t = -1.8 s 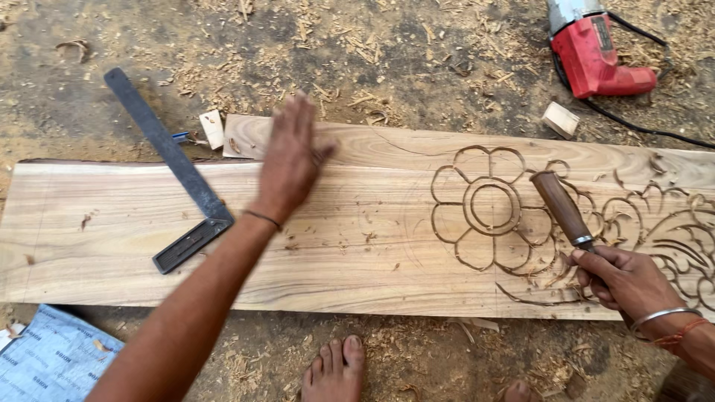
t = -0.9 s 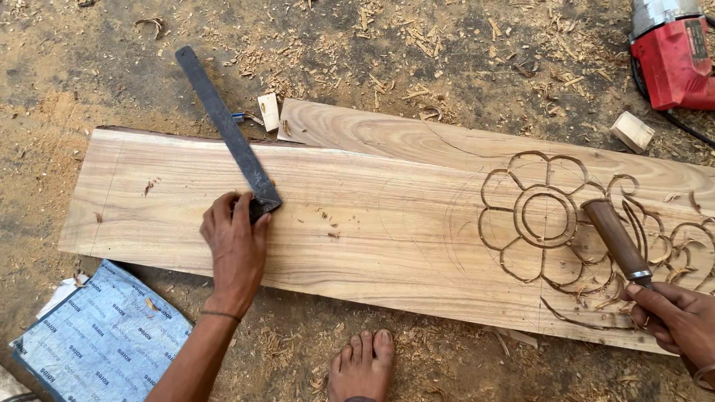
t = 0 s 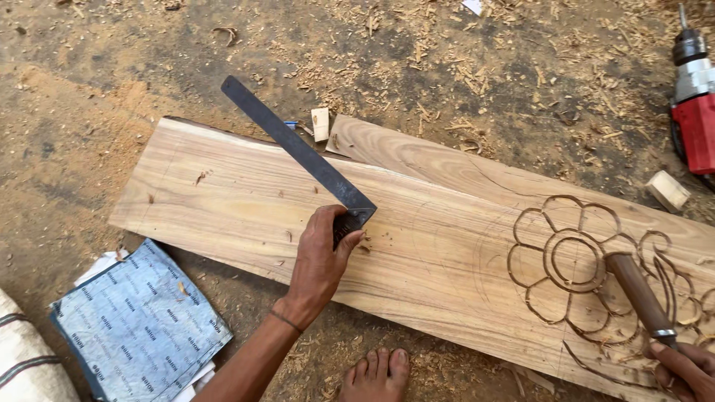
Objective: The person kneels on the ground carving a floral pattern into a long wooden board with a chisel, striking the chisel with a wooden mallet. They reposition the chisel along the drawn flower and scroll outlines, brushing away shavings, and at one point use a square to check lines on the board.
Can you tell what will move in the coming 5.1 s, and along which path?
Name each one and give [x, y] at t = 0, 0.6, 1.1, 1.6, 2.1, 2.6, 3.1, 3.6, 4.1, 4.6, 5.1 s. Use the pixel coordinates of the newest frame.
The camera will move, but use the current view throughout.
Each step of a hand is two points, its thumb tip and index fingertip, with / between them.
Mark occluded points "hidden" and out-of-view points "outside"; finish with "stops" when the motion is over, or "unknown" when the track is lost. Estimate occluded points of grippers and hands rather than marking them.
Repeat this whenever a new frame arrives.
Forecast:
black metal try square: [318, 168] [415, 53] [452, 31] stops
wooden-handled chisel: [654, 318] [630, 313] [642, 311] [607, 316] [580, 327] [522, 283] [505, 261] [506, 265] [509, 267] [500, 265] [510, 266]
left hand: [362, 235]/[342, 209] [426, 121]/[430, 100] [495, 257]/[499, 203] outside/[575, 381] [541, 360]/[533, 346] [513, 242]/[511, 249] [491, 217]/[491, 225] [496, 220]/[498, 231] [499, 221]/[498, 232] unknown
right hand: [651, 340]/[645, 347] [633, 342]/[629, 362] [639, 341]/[629, 356] [608, 345]/[607, 368] [587, 357]/[584, 381] [552, 355]/[548, 376] [573, 345]/[554, 374] [570, 349]/[556, 378] stops

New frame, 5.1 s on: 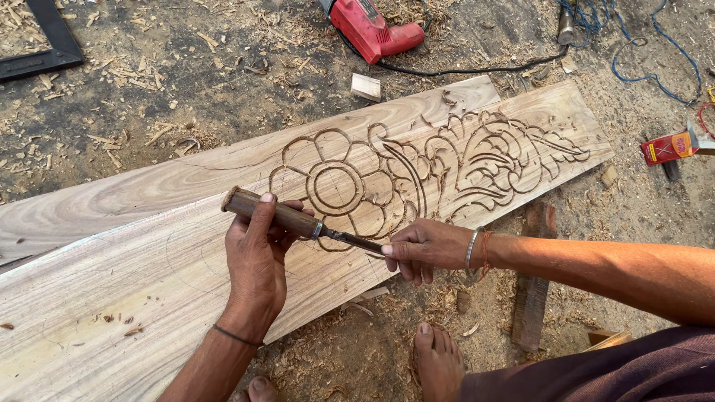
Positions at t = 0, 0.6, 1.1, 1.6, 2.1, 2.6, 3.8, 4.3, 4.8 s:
wooden-handled chisel: [306, 226] [308, 226] [309, 225] [309, 225] [276, 219] [165, 217] [100, 88] [133, 158] [149, 170]
dark wooden block mallet: [533, 277] [533, 277] [533, 277] [533, 277] [533, 277] [533, 277] hidden hidden [370, 141]
left hand: [267, 198]/[275, 204] [268, 199]/[277, 204] [271, 199]/[279, 204] [268, 199]/[272, 202] [219, 190]/[234, 192] [74, 182]/[109, 184] outside/[70, 22] [52, 113]/[80, 134] [81, 135]/[111, 151]
right hand: [388, 250]/[399, 272] [388, 249]/[400, 272] [390, 249]/[402, 272] [391, 243]/[405, 268] [411, 232]/[427, 247] [432, 240]/[431, 238] [352, 345]/[353, 321] [469, 253]/[482, 227] [388, 172]/[387, 144]

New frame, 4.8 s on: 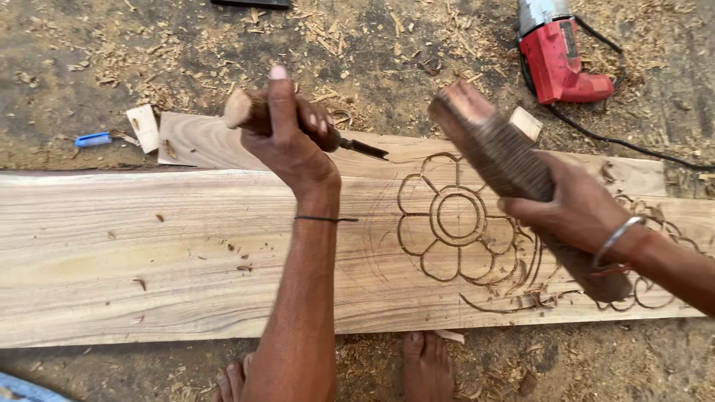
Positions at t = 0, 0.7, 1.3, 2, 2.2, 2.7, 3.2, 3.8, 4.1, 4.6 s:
wooden-handled chisel: [311, 130] [321, 148] [326, 154] [336, 166] [331, 168] [319, 176] [322, 168] [327, 157] [322, 154] [330, 150]
dark wooden block mallet: [527, 190] [512, 223] [512, 221] [506, 91] [423, 123] [497, 107] [498, 97] [354, 64] [428, 96] [477, 185]
left hand: [277, 78]/[290, 101] [295, 109]/[303, 133] [306, 116]/[314, 137] [356, 142]/[340, 150] [351, 158]/[310, 165] [359, 136]/[347, 144] [354, 134]/[342, 137] [330, 126]/[327, 139] [321, 116]/[323, 133] [326, 114]/[326, 128]
right hand: [507, 216]/[515, 186] [494, 243]/[513, 194] [492, 241]/[508, 195] [509, 143]/[545, 51] [451, 142]/[430, 65] [466, 107]/[402, 79] [434, 98]/[361, 61] [390, 104]/[370, 17] [444, 138]/[438, 55] [544, 215]/[546, 200]

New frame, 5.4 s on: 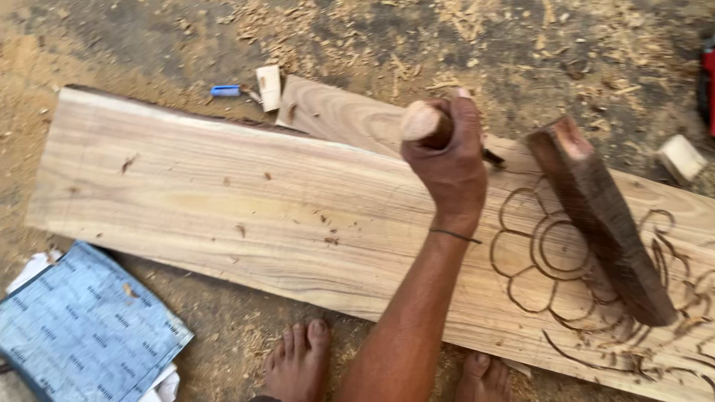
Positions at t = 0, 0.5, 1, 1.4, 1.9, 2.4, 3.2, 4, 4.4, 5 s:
wooden-handled chisel: [449, 134] [455, 145] [440, 168] [436, 142] [436, 125] [450, 99] [429, 165] [438, 156] [431, 153] [430, 140]
dark wooden block mallet: [601, 221] [601, 221] [601, 221] [601, 221] [601, 221] [601, 221] [579, 215] [394, 92] [396, 24] [397, 63]
left hand: [462, 95]/[463, 112] [484, 107]/[481, 130] [467, 127]/[458, 145] [446, 100]/[440, 124] [447, 86]/[447, 104] [464, 48]/[463, 73] [438, 125]/[429, 145] [452, 124]/[446, 142] [439, 115]/[435, 140] [434, 105]/[434, 125]
right hand: [484, 350]/[490, 351] [488, 379]/[500, 381] [466, 386]/[488, 382] [449, 385]/[473, 363] [464, 370]/[468, 361] outside [562, 241]/[589, 199] [494, 330]/[507, 326] [497, 327]/[506, 316] [507, 319]/[508, 328]

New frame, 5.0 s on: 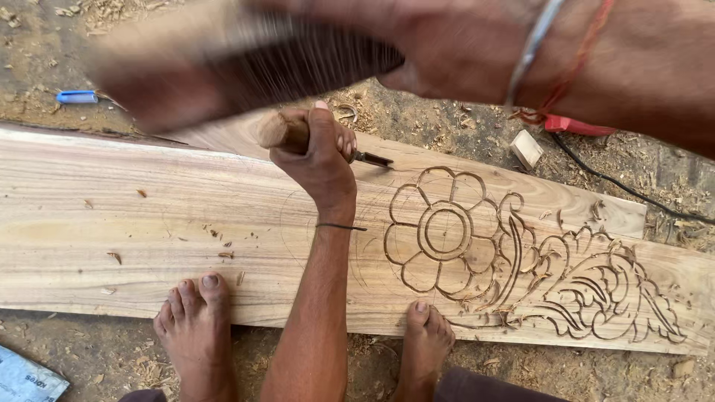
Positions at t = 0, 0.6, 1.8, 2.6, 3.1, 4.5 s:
wooden-handled chisel: [322, 143] [298, 156] [416, 257] [385, 258] [390, 253] [393, 239]
dark wooden block mallet: [290, 61] [474, 93] [561, 308] [458, 359] outside [463, 371]
left hand: [322, 109]/[324, 129] [290, 116]/[285, 137] [434, 289]/[446, 291] [416, 274]/[406, 275] [424, 273]/[414, 273] [424, 267]/[407, 266]
right hand: [416, 297]/[419, 305] [440, 147]/[464, 43] [531, 354]/[553, 308] [479, 401]/[466, 322] outside/[458, 333] [453, 367]/[454, 302]

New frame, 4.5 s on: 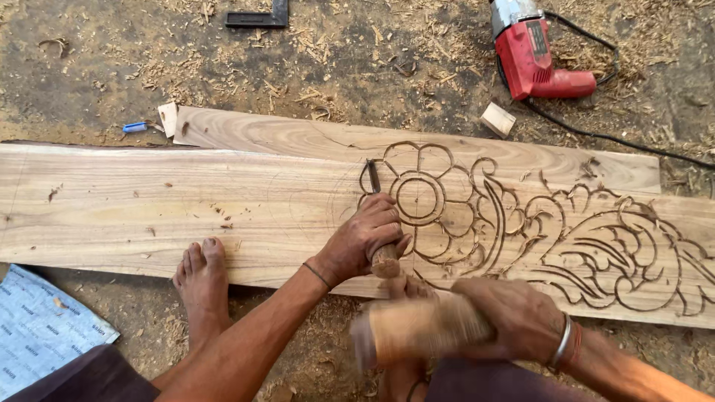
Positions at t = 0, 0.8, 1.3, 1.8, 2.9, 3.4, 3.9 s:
wooden-handled chisel: [380, 218] [384, 220] [386, 222] [388, 220] [393, 211] [400, 198] [407, 194]
dark wooden block mallet: [441, 324] [451, 313] [456, 344] [471, 288] [458, 333] [455, 272] [510, 247]
left hand: [412, 241]/[397, 242] [419, 245]/[405, 250] [418, 245]/[404, 249] [421, 240]/[405, 246] [430, 226]/[417, 234] [437, 212]/[426, 218] [442, 199]/[427, 206]
right hand: [458, 344]/[451, 277] [469, 338]/[461, 288] [474, 336]/[466, 286] [474, 329]/[476, 273] [470, 345]/[468, 278] [476, 311]/[477, 278] [485, 291]/[500, 264]

